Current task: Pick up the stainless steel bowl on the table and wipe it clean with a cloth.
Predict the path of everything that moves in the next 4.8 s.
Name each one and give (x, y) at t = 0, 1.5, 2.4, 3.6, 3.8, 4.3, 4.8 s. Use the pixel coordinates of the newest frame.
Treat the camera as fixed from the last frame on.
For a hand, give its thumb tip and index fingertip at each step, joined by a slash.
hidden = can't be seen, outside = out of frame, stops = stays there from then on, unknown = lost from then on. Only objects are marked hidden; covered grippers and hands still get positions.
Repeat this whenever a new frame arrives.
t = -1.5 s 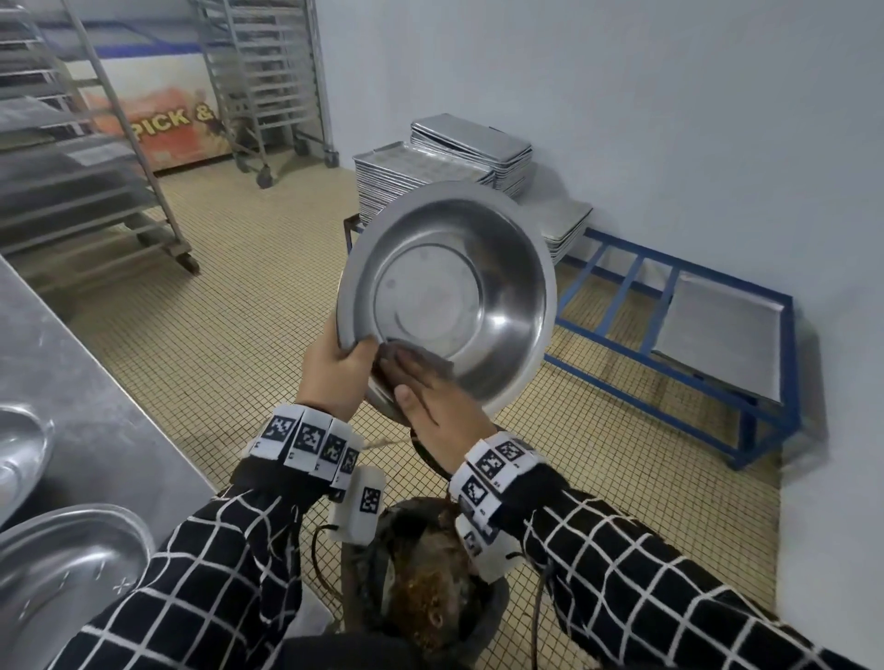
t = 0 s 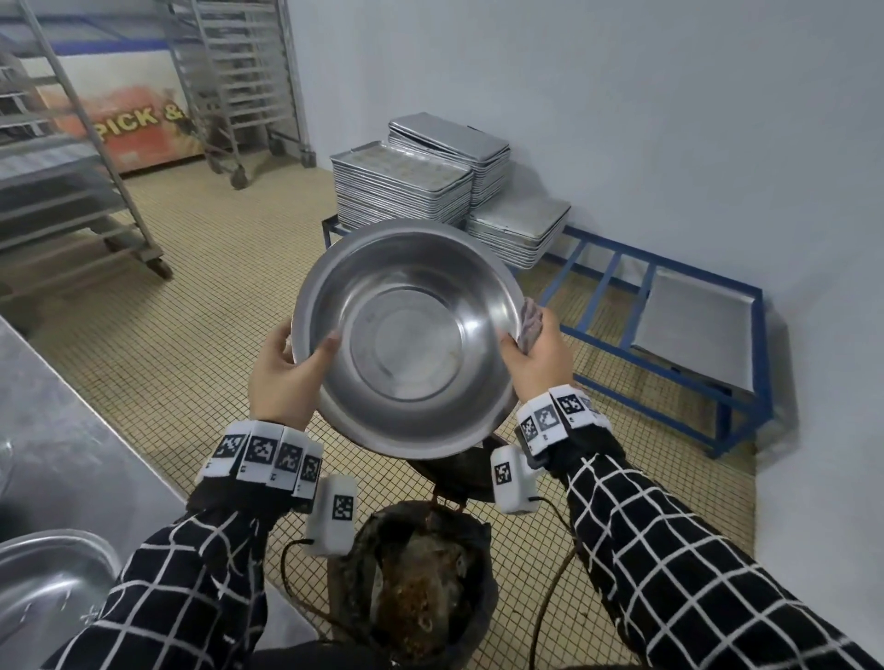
large stainless steel bowl: (409, 338) (408, 272) (414, 341) (406, 313) (406, 314) (411, 294) (412, 356)
grey-pink cloth: (530, 323) (402, 346) (529, 305) (383, 372) (456, 318) (456, 350) (501, 325)
left hand: (336, 335)/(318, 324) (331, 296)/(332, 282) (332, 337)/(335, 331) (334, 326)/(336, 319) (339, 323)/(343, 313) (342, 302)/(350, 307) (340, 358)/(344, 358)
right hand: (504, 334)/(525, 316) (385, 374)/(382, 354) (511, 312)/(521, 313) (369, 401)/(365, 384) (436, 361)/(439, 329) (432, 383)/(435, 354) (492, 347)/(509, 312)

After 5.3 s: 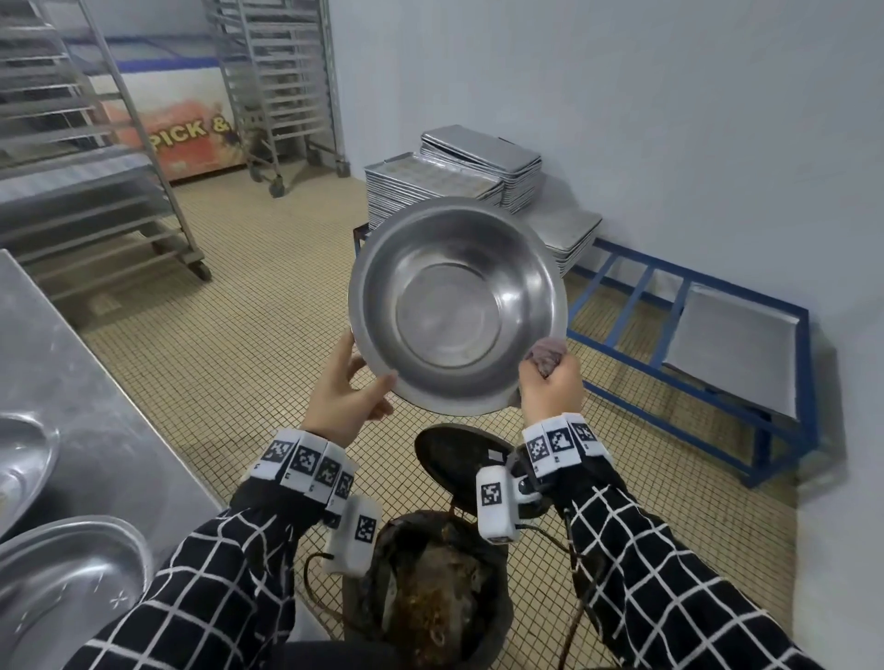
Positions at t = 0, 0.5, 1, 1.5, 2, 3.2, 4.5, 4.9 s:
large stainless steel bowl: (457, 305) (411, 302) (448, 342) (438, 321) (451, 315) (446, 319) (433, 294) (454, 299)
grey-pink cloth: (546, 356) (509, 374) (413, 400) (545, 312) (568, 364) (570, 335) (550, 337) (566, 342)
left hand: (399, 372)/(368, 326) (361, 355)/(356, 327) (368, 357)/(381, 312) (363, 357)/(370, 329) (391, 371)/(390, 342) (356, 331)/(369, 327) (386, 346)/(415, 361) (382, 333)/(369, 328)
right hand: (526, 362)/(544, 353) (500, 378)/(498, 382) (416, 428)/(404, 397) (527, 336)/(560, 297) (548, 354)/(554, 364) (540, 337)/(546, 333) (521, 328)/(533, 330) (531, 345)/(544, 343)

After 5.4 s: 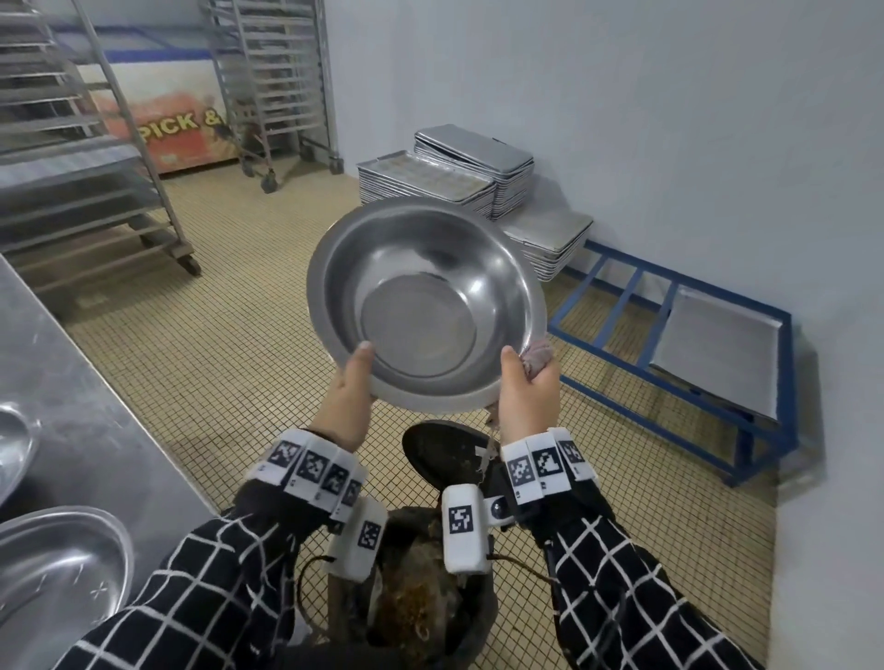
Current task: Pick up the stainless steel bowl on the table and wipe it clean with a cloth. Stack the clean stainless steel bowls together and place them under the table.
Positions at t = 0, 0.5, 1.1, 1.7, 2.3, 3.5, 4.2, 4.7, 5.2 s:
large stainless steel bowl: (427, 304) (424, 319) (302, 354) outside outside outside outside stops
grey-pink cloth: (536, 359) (545, 361) (438, 384) (69, 549) outside hidden outside stops
shallow steel bowl with sticker: (14, 449) (14, 449) (14, 449) (14, 449) (14, 449) (14, 449) (14, 449) outside outside
left hand: (378, 339)/(394, 346) (370, 338)/(361, 323) (215, 423)/(242, 428) outside unknown
right hand: (506, 351)/(516, 363) (517, 368)/(531, 364) (405, 398)/(427, 395) outside outside outside unknown

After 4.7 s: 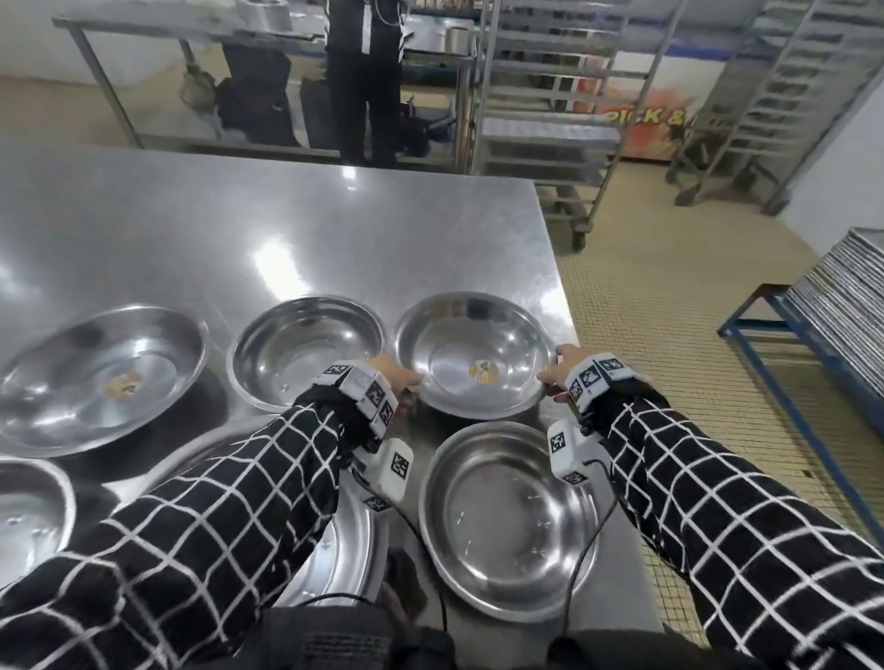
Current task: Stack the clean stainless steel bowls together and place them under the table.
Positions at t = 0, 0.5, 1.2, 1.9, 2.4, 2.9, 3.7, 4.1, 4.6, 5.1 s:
shallow steel bowl with sticker: (474, 354) (448, 320) (248, 526) (266, 532) (288, 555) (288, 555) (288, 555) (288, 555) (288, 555) hidden
shallow steel bowl with sticker: (99, 378) (99, 378) (99, 378) (99, 378) (99, 378) (116, 375) (213, 378) (276, 502) (294, 505) (313, 552)
left hand: (424, 375)/(414, 389) (358, 332)/(356, 352) (71, 557)/(39, 622) (21, 553)/(10, 593) outside (9, 417)/(9, 425) (15, 427)/(27, 456) (47, 573)/(24, 640) (81, 567)/(56, 611) (178, 386)/(175, 397)
right hand: (534, 381)/(545, 371) (529, 335)/(533, 343) (343, 552)/(366, 575) (272, 483)/(293, 496) (157, 401)/(178, 402) (169, 380)/(194, 374) (277, 413)/(276, 422) (347, 566)/(356, 595) (351, 546)/(372, 564) (372, 360)/(391, 369)

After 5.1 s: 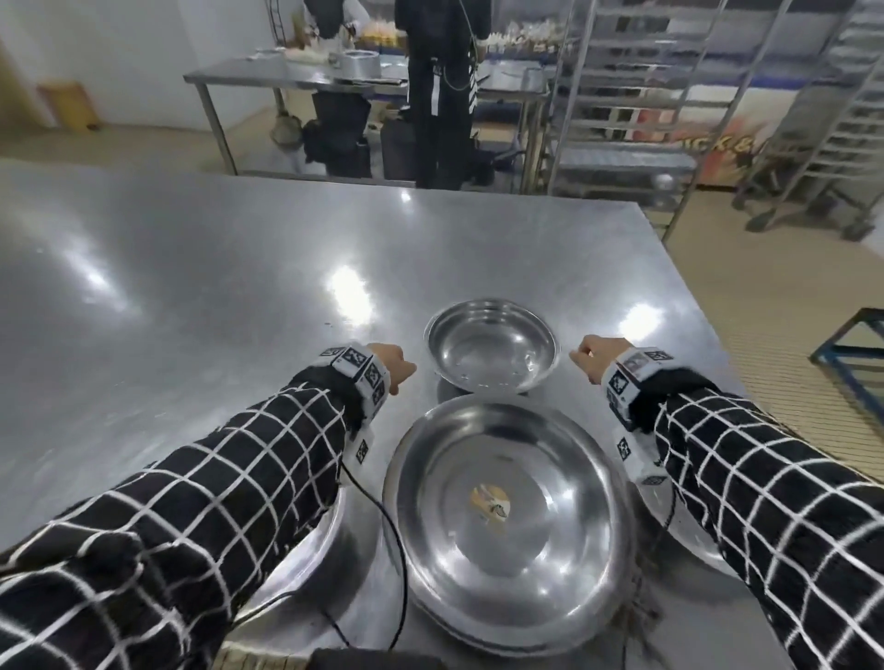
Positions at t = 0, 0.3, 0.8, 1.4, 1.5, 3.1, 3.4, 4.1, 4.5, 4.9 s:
medium steel bowl: (492, 345) (491, 348) (502, 322) (511, 442) (506, 474) (500, 520) stops
medium steel bowl: (304, 560) (304, 560) (304, 560) (304, 560) (304, 560) (255, 486) (337, 405) (508, 494) (502, 503) (525, 528)
left hand: (410, 365)/(398, 376) (437, 353)/(425, 368) (448, 334)/(437, 347) (429, 467)/(410, 478) (421, 491)/(402, 496) (166, 563)/(162, 581) (245, 457)/(242, 477) (417, 492)/(396, 523) (418, 498)/(388, 532) (642, 546)/(622, 581)
right hand: (570, 349)/(581, 360) (551, 355)/(560, 361) (567, 327)/(574, 336) (601, 430)/(609, 448) (597, 464)/(607, 484) unknown

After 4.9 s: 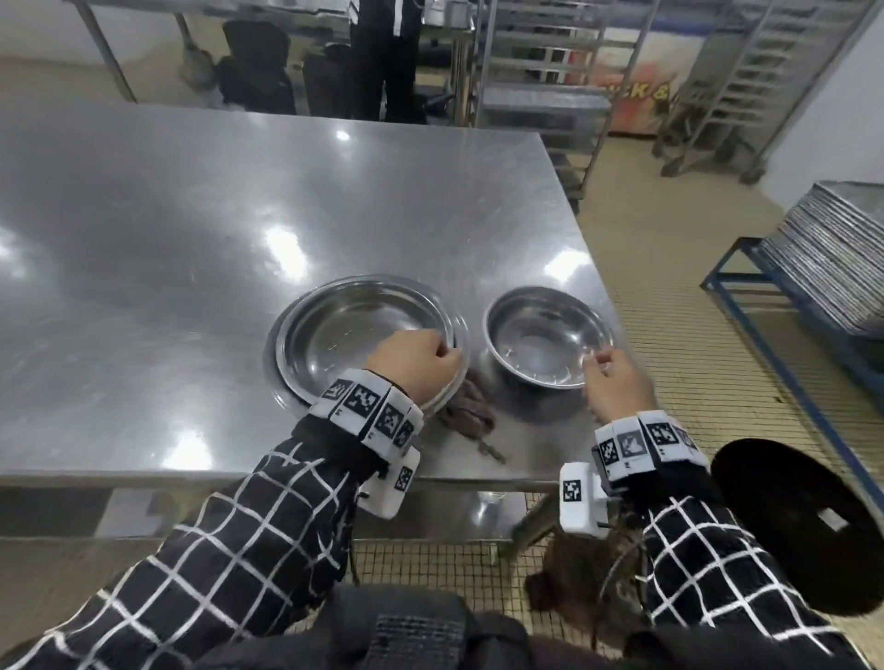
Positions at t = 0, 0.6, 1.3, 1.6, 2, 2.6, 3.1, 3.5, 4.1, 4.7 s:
large stainless steel bowl: (365, 356) (365, 356) (365, 356) (365, 356) (374, 359) (351, 462) outside outside (414, 544) (425, 515)
shallow steel bowl with sticker: (365, 349) (365, 349) (365, 349) (365, 349) (374, 353) (350, 457) outside outside (414, 542) (425, 512)
medium steel bowl: (365, 344) (365, 344) (365, 344) (365, 344) (371, 347) (348, 451) (348, 665) (405, 667) (414, 539) (425, 510)
medium steel bowl: (365, 340) (365, 340) (365, 340) (365, 340) (368, 344) (344, 453) outside outside (414, 542) (424, 514)
small steel bowl: (547, 336) (553, 337) (410, 309) (372, 343) (372, 343) (349, 445) (346, 649) (404, 657) (414, 536) (425, 506)
left hand: (454, 347)/(440, 373) (538, 365)/(529, 376) (343, 333)/(331, 344) (311, 363)/(294, 374) (307, 367)/(264, 356) (261, 489)/(230, 485) outside outside (385, 556)/(367, 562) (398, 526)/(370, 514)
right hand: (587, 356)/(589, 361) (602, 359)/(609, 366) (477, 331)/(486, 335) (436, 349)/(449, 362) (426, 363)/(470, 352) (407, 475)/(451, 456) (438, 649)/(468, 645) (472, 669)/(503, 652) (448, 544)/(466, 545) (455, 518)/(470, 505)

